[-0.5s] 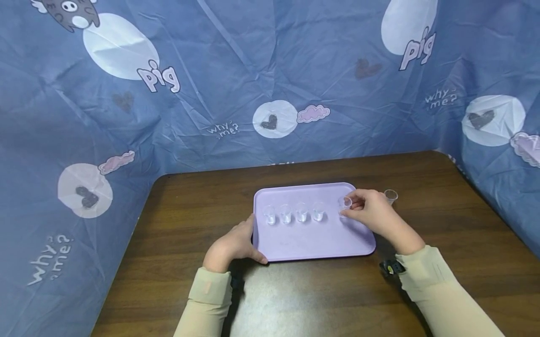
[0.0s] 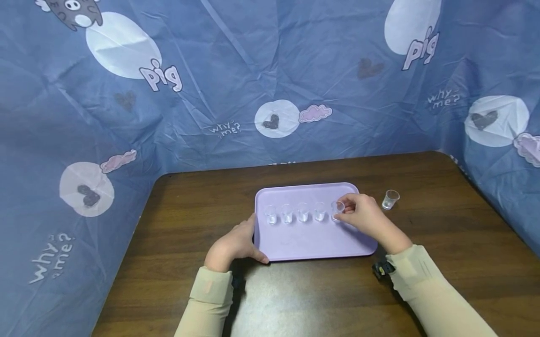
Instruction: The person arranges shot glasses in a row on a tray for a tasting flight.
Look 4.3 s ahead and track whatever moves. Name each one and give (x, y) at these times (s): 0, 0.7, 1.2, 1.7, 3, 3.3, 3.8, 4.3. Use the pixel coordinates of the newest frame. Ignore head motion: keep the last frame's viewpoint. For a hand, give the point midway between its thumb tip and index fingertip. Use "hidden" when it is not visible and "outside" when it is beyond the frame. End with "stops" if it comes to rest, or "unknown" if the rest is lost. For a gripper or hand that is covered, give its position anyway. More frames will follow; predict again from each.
clear shot glass: (390, 199) (390, 199) (390, 199) (390, 199) (388, 201) (386, 201) (372, 204) hidden
right hand: (331, 210) (331, 209) (352, 195) (380, 184) (379, 200) (377, 200) (363, 203) unknown

